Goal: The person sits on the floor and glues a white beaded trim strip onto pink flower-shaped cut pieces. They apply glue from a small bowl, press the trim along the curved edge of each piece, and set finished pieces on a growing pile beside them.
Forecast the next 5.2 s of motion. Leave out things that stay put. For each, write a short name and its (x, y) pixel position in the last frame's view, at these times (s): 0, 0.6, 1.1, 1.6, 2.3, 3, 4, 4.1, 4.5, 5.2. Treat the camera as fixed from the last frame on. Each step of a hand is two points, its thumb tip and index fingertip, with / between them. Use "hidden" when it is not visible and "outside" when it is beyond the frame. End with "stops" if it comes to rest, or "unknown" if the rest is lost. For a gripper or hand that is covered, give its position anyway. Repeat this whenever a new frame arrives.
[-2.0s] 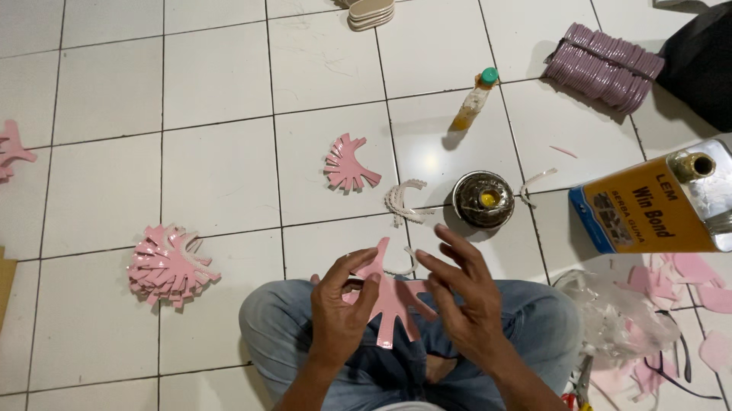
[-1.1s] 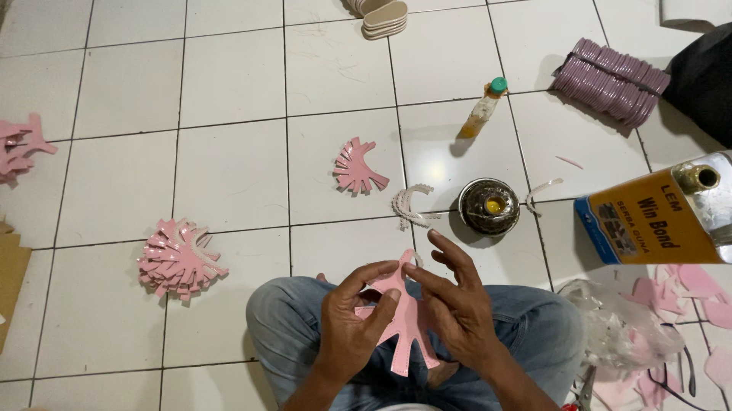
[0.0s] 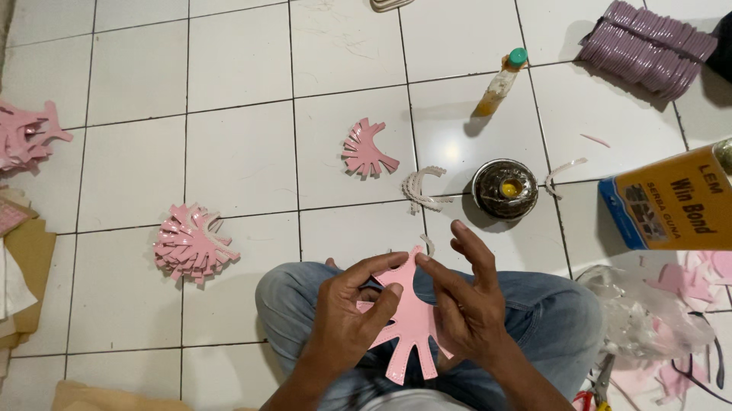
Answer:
pink flower-shaped cut piece: (408, 313) (404, 308) (399, 277) (407, 290) (407, 303) (400, 290) (374, 230) (371, 231) (378, 236) (406, 240)
left hand: (398, 288)/(402, 257) (393, 276)/(398, 249) (398, 283)/(391, 242) (404, 293)/(400, 244) (401, 301)/(403, 254) (395, 288)/(397, 243) (378, 261)/(364, 228) (377, 264)/(362, 230) (384, 266)/(370, 232) (410, 275)/(395, 228)
right hand: (445, 282)/(422, 261) (440, 307)/(443, 273) (441, 279)/(436, 249) (444, 287)/(424, 260) (459, 316)/(427, 292) (448, 319)/(452, 264) (498, 207)/(515, 187) (494, 208)/(510, 192) (499, 212)/(514, 200) (461, 262)/(447, 233)

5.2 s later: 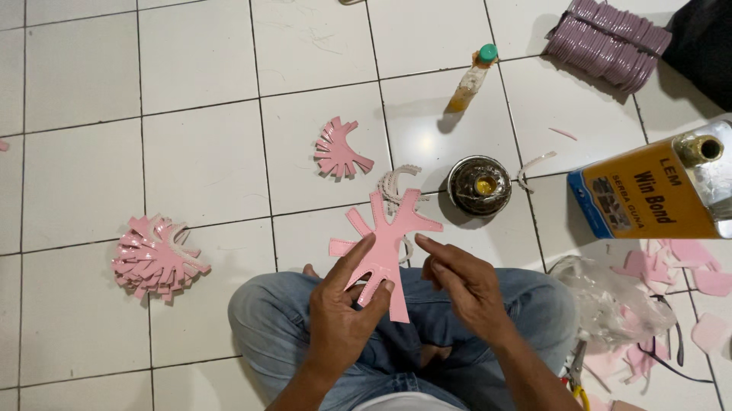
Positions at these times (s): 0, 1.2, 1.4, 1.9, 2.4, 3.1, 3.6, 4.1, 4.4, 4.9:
pink flower-shaped cut piece: (383, 249) (385, 261) (389, 259) (387, 260) (381, 249) (382, 250) (375, 246) (360, 233) (339, 226) (321, 223)
left hand: (388, 286)/(371, 237) (388, 297)/(372, 245) (393, 309)/(376, 246) (389, 306)/(372, 245) (391, 305)/(367, 233) (391, 311)/(368, 232) (386, 307)/(360, 231) (377, 290)/(347, 222) (361, 285)/(322, 227) (339, 272)/(309, 222)
right hand: (439, 267)/(424, 239) (437, 300)/(413, 276) (431, 292)/(410, 264) (434, 312)/(403, 291) (434, 326)/(409, 305) (435, 326)/(408, 307) (441, 330)/(414, 307) (431, 330)/(406, 304) (452, 297)/(450, 270) (685, 223)/outside

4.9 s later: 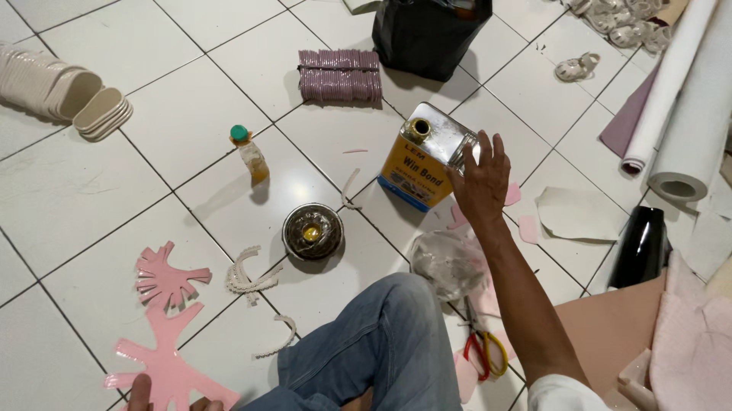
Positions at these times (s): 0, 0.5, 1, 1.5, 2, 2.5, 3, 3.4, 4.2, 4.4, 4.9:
pink flower-shaped cut piece: (167, 365) (180, 355) (194, 360) (227, 383) outside outside outside outside (216, 396) (218, 402) outside
white beaded trim strip: hidden hidden hidden hidden hidden hidden (230, 269) (231, 271) (220, 347) (197, 407) outside
white beaded trim strip: (286, 341) (286, 341) (286, 341) (286, 341) (254, 352) (216, 341) (209, 363) stops
left hand: (217, 398)/(152, 374) (233, 398)/(162, 372) outside/(203, 379) outside/(159, 407) outside outside outside outside outside/(189, 393) outside/(196, 391) outside/(195, 400)
right hand: (448, 173)/(469, 149) (416, 189)/(436, 159) (245, 367)/(263, 305) (264, 370)/(270, 309) (272, 340)/(251, 300) (246, 326)/(232, 286) (240, 284)/(229, 246) (241, 282)/(226, 250) (240, 334)/(225, 289) (228, 392)/(205, 349) (220, 406)/(189, 371)

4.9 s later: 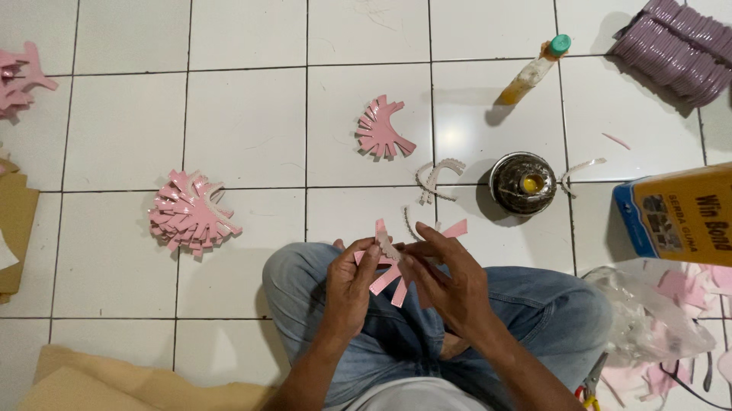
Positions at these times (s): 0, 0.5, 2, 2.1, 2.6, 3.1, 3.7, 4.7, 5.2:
pink flower-shaped cut piece: (398, 268) (398, 270) (399, 277) (400, 277) (402, 279) (404, 283) (405, 284) (407, 288) (424, 286)
white beaded trim strip: (389, 250) (391, 247) (392, 252) (392, 252) (393, 253) (396, 260) (398, 258) (402, 267) (432, 272)
left hand: (374, 247)/(391, 243) (377, 250)/(393, 245) (391, 264)/(397, 253) (391, 264)/(397, 255) (397, 266)/(398, 257) (396, 269)/(396, 262) (390, 268)/(400, 263) (391, 269)/(399, 265) (391, 274)/(401, 263)
right hand: (411, 263)/(419, 223) (413, 264)/(413, 225) (410, 272)/(409, 240) (410, 272)/(408, 241) (410, 269)/(419, 227) (419, 273)/(428, 227) (410, 283)/(423, 248) (422, 279)/(446, 235) (458, 277)/(505, 219)

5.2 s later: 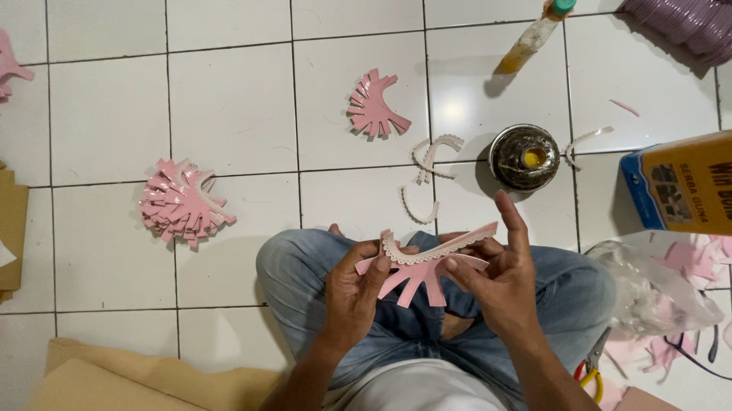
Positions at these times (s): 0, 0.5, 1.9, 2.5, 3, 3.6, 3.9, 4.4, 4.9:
pink flower-shaped cut piece: (420, 269) (432, 279) (413, 285) (430, 280) (435, 286) stops
white beaded trim strip: (428, 255) (432, 266) (407, 268) (431, 266) (437, 272) stops
left hand: (384, 260)/(395, 247) (407, 279)/(406, 259) (408, 282)/(406, 249) (400, 281)/(404, 263) (410, 284)/(410, 268) (406, 279)/(407, 273) (406, 277)/(407, 273) (410, 276)/(410, 271) (383, 259)/(394, 246)
right hand: (455, 259)/(504, 196) (460, 273)/(521, 208) (423, 287)/(433, 270) (478, 262)/(551, 199) (458, 274)/(508, 198) (469, 267)/(511, 196) (466, 264)/(502, 197) (455, 261)/(491, 198) (458, 267)/(500, 198)

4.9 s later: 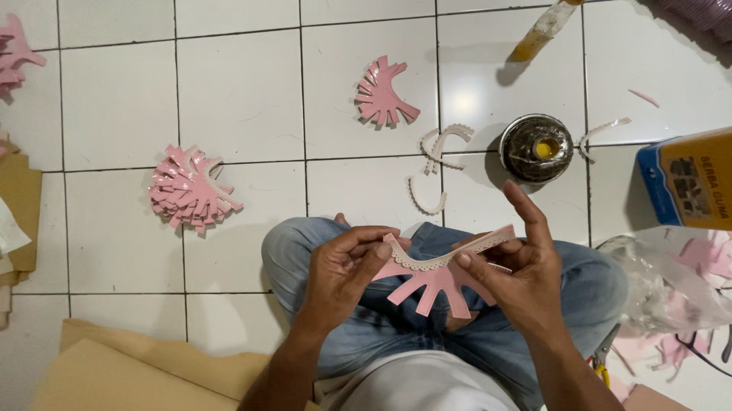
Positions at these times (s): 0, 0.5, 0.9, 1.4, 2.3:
left hand: (386, 247)/(398, 235) (385, 250)/(404, 244) (397, 268)/(408, 250) (394, 253)/(405, 249) (417, 269)/(419, 268)
right hand: (463, 257)/(508, 187) (461, 261)/(502, 191) (461, 261)/(502, 192) (459, 262)/(497, 193) (495, 250)/(546, 181)

